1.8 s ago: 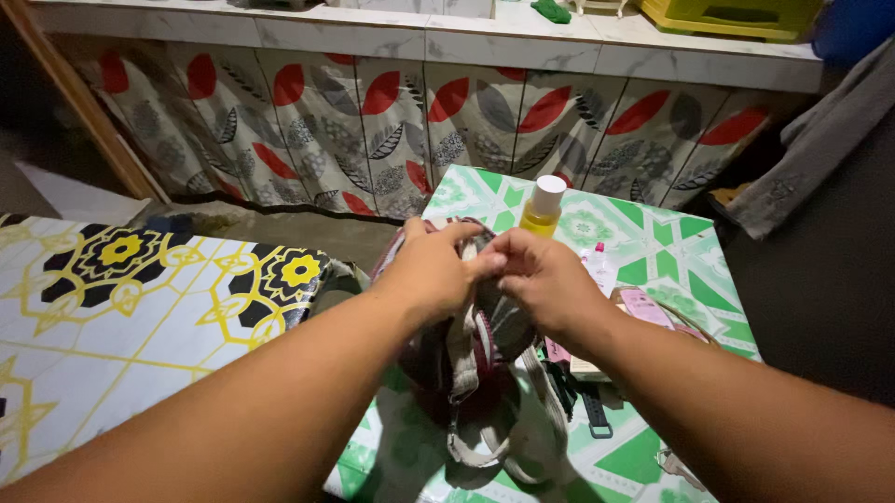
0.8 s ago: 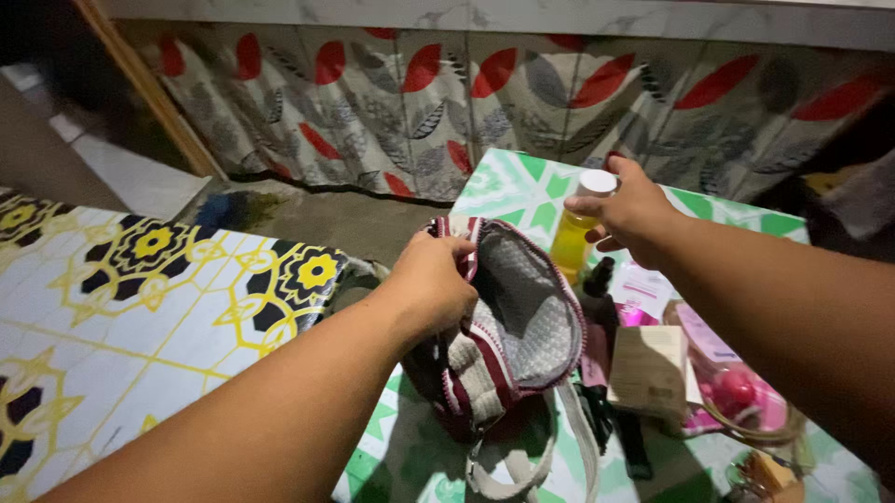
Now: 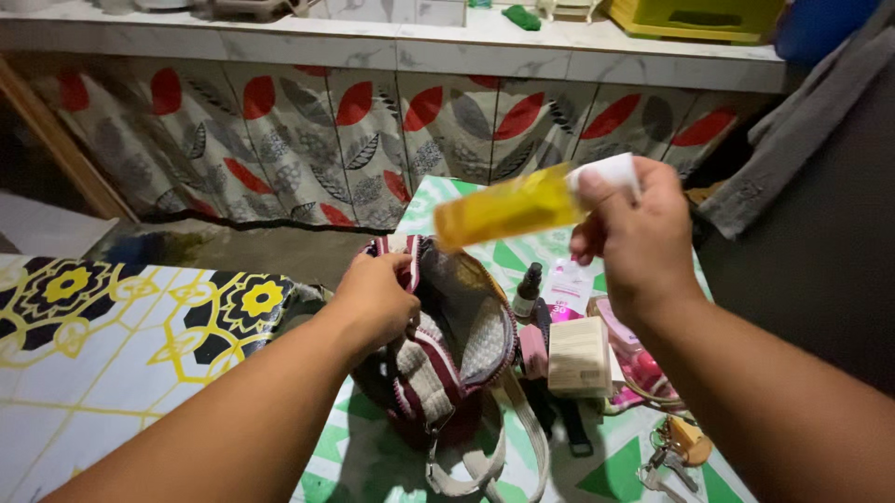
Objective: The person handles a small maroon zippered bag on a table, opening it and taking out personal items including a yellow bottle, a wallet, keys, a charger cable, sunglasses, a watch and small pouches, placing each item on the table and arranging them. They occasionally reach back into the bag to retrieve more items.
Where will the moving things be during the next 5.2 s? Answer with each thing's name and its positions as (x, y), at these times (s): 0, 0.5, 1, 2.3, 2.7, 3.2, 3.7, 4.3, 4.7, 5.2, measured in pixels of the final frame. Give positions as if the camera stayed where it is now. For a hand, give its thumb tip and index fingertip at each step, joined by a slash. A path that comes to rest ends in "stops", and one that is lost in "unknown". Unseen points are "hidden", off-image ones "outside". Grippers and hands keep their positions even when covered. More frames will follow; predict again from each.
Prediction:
maroon zippered bag: (436, 338) (408, 359) (427, 362) (429, 342) (428, 342) (418, 365) (427, 355) (428, 302) stops
yellow bottle with white cap: (534, 203) (415, 297) (422, 327) (419, 326) (419, 326) hidden hidden hidden hidden hidden
cream cardboard box: (579, 356) (579, 356) (579, 356) (573, 354) (548, 261) (435, 307) (429, 314) hidden hidden hidden
small dark spray bottle: (527, 291) (527, 291) (527, 291) (527, 291) (527, 291) (527, 291) (527, 291) (518, 310) (519, 283) (544, 267)
left hand: (411, 307)/(408, 260) (421, 319)/(413, 280) (405, 322)/(404, 281) (410, 314)/(413, 271) (408, 314)/(410, 269) (408, 319)/(411, 282) (415, 321)/(408, 270) (510, 318)/(513, 305) (521, 297)/(506, 288) (564, 252)/(535, 271)
right hand: (584, 180)/(604, 169) (431, 302)/(431, 260) (431, 342)/(424, 311) (568, 357)/(607, 330) (563, 263)/(587, 226) (436, 340)/(426, 293) (446, 352)/(417, 333) (618, 331)/(598, 324) (665, 366)/(644, 360) (549, 276)/(558, 220)

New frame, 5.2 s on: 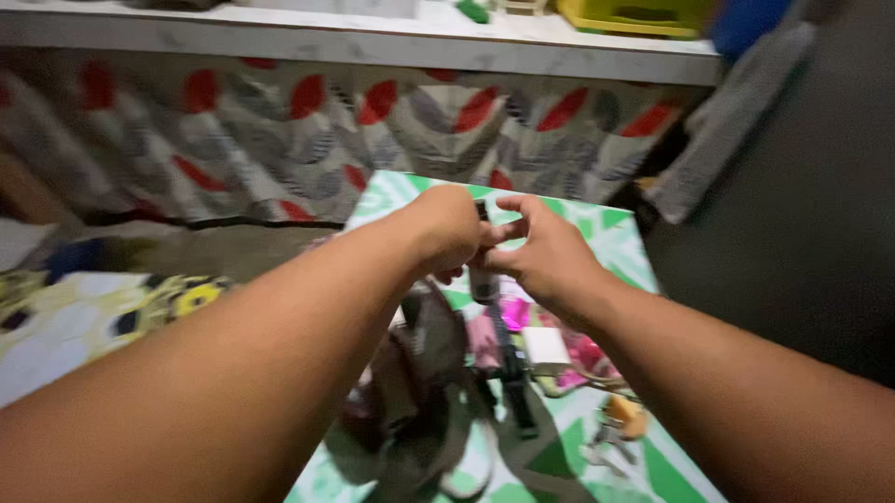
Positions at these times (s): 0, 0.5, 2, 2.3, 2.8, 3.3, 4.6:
maroon zippered bag: (403, 366) (374, 360) (358, 319) (358, 319) (358, 319) (358, 319) (356, 346)
small dark spray bottle: (482, 254) (312, 247) hidden hidden hidden hidden hidden
pink bottle with red cap: (566, 312) (566, 312) (566, 312) (566, 312) (574, 322) (585, 295) (315, 341)
left hand: (506, 240)/(480, 260) (314, 323)/(316, 315) (509, 330)/(507, 322) (532, 374)/(534, 330) (545, 368)/(538, 340) (519, 319)/(533, 295) (310, 336)/(306, 289)
right hand: (489, 263)/(498, 209) (338, 239)/(359, 222) (612, 314)/(595, 287) (651, 342)/(634, 315) (577, 356)/(590, 319) (591, 289)/(610, 299) (318, 343)/(330, 333)

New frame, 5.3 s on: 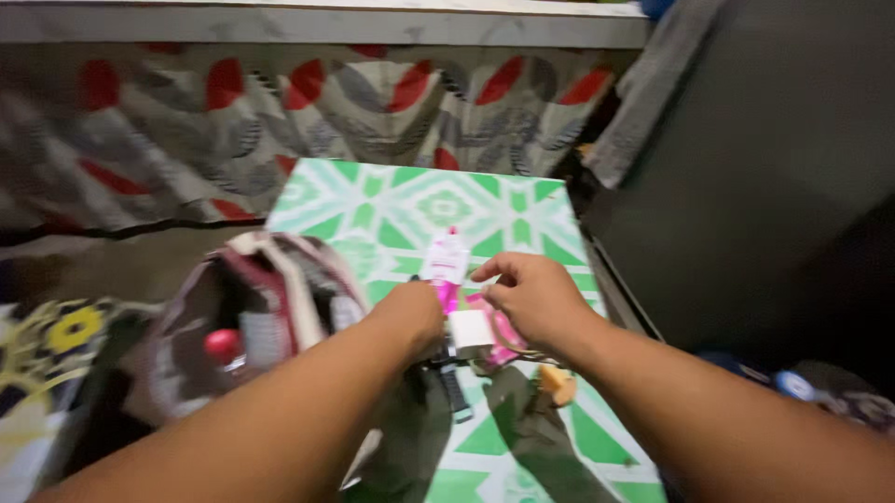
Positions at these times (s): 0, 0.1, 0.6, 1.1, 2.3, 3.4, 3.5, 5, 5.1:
maroon zippered bag: (255, 321) (255, 321) (255, 321) (255, 321) (286, 356) (257, 311) (257, 311) (293, 353) (285, 356)
slim pink cosmetic box: hidden hidden hidden (438, 237) (243, 331) stops
black wristwatch: (450, 377) (450, 377) (450, 377) hidden hidden (448, 363) (459, 351) hidden hidden
left hand: (434, 327)/(431, 317) (438, 345)/(432, 332) (435, 341)/(419, 332) (434, 277)/(449, 267) (230, 324)/(219, 303) (449, 332)/(434, 336) (459, 315)/(447, 324) (248, 334)/(225, 283) (247, 333)/(223, 279)
right hand: (489, 295)/(477, 281) (518, 304)/(504, 291) (533, 315)/(519, 309) (426, 230)/(431, 242) (279, 311)/(230, 291) (562, 309)/(541, 294) (552, 297)/(531, 281) (295, 321)/(253, 304) (285, 325)/(255, 311)

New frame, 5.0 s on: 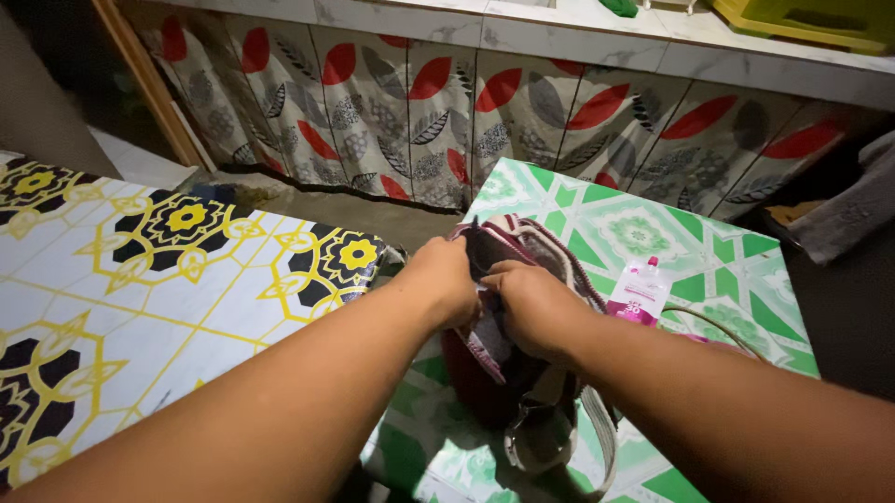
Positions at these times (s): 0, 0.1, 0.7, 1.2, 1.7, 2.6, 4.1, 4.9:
maroon zippered bag: (517, 335) (513, 336) (512, 339) (502, 300) (502, 300) (501, 322) (468, 282) (468, 282)
bunch of keys with tan fob: hidden hidden hidden (740, 468) (802, 386) (556, 273) hidden hidden
white and pink spouted sachet: (639, 293) (639, 293) (639, 293) (639, 293) (639, 293) (639, 293) (623, 284) (713, 258)
left hand: (469, 306)/(455, 257) (470, 305)/(457, 252) (500, 283)/(474, 254) (666, 363)/(665, 342) (668, 336)/(663, 326) (476, 278)/(445, 236) (615, 321)/(583, 290) (694, 271)/(693, 306)
right hand: (515, 307)/(481, 282) (502, 307)/(477, 287) (527, 285)/(507, 274) (728, 434)/(739, 442) (779, 351)/(766, 363) (554, 236)/(533, 242) (781, 340)/(758, 330) (723, 255)/(713, 265)

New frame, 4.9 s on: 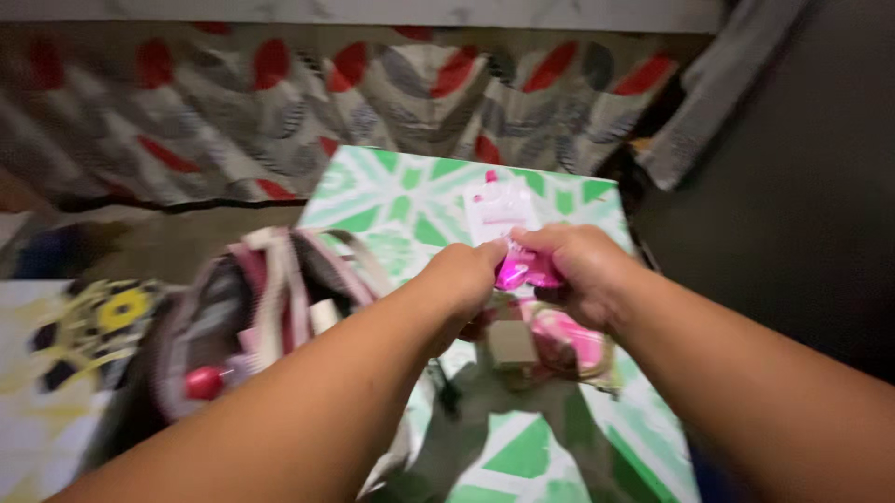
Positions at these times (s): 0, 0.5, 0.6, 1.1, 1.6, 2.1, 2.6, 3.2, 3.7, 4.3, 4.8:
maroon zippered bag: (266, 321) (301, 356) (300, 360) (280, 365) (272, 372) (272, 374) (272, 374) (272, 374) (261, 393) (299, 365) (275, 320)
white and pink spouted sachet: (509, 232) (312, 285) (304, 311) (320, 323) (333, 333) (344, 341) (344, 341) hidden hidden hidden hidden
black sunglasses: (431, 396) (431, 396) (431, 396) (431, 396) (431, 396) hidden hidden (429, 246) (297, 261) hidden hidden
left hand: (498, 248)/(504, 283) (281, 303)/(235, 257) (283, 298)/(230, 258) (286, 301)/(239, 261) (299, 277)/(259, 246) (452, 345)/(455, 333) (479, 351)/(476, 344) (351, 217)/(338, 204) (292, 310)/(236, 256) (287, 308)/(239, 257) (448, 263)/(438, 251)
right hand: (518, 227)/(515, 238) (325, 287)/(339, 225) (319, 303)/(319, 254) (328, 308)/(324, 296) (330, 320)/(330, 304) (507, 310)/(490, 302) (551, 341)/(534, 300) (417, 206)/(428, 220) (290, 298)/(331, 248) (305, 334)/(319, 315) (463, 268)/(462, 258)

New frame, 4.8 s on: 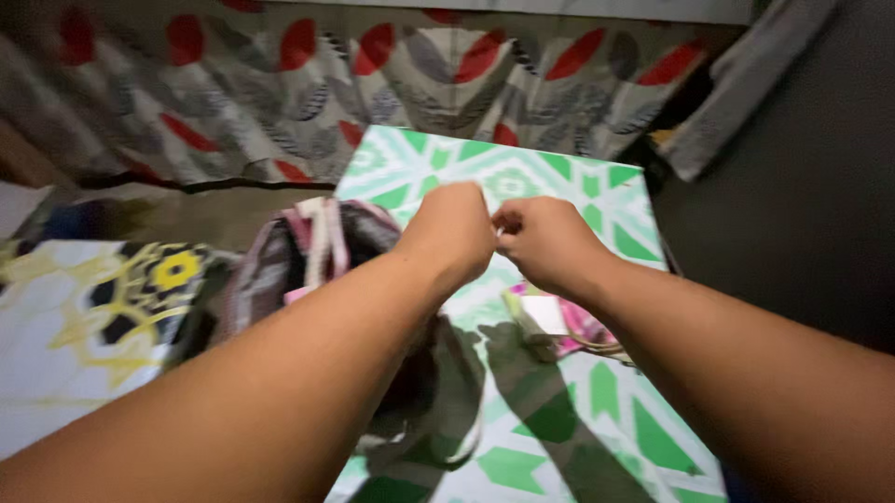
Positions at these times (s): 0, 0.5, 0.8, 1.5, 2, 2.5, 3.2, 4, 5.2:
maroon zippered bag: (315, 279) (315, 279) (315, 279) (315, 279) (315, 279) (315, 279) (362, 308) (369, 300) (307, 291)
pink plaid cloth: (576, 324) (562, 323) (566, 328) (544, 236) (537, 230) (412, 167) (406, 277) hidden (353, 297)
left hand: (480, 235)/(470, 224) (486, 309)/(468, 296) (504, 300)/(482, 306) (518, 193)/(556, 215) (508, 172)/(530, 183) (390, 168)/(377, 68) (377, 305)/(378, 277) (404, 338)/(409, 312) (536, 334)/(483, 313)
right hand: (495, 240)/(494, 230) (664, 308)/(649, 295) (666, 315)/(650, 303) (575, 211)/(533, 244) (553, 207)/(508, 230) (432, 161)/(438, 134) (435, 283)/(408, 266) (432, 287)/(413, 266) (651, 300)/(638, 289)

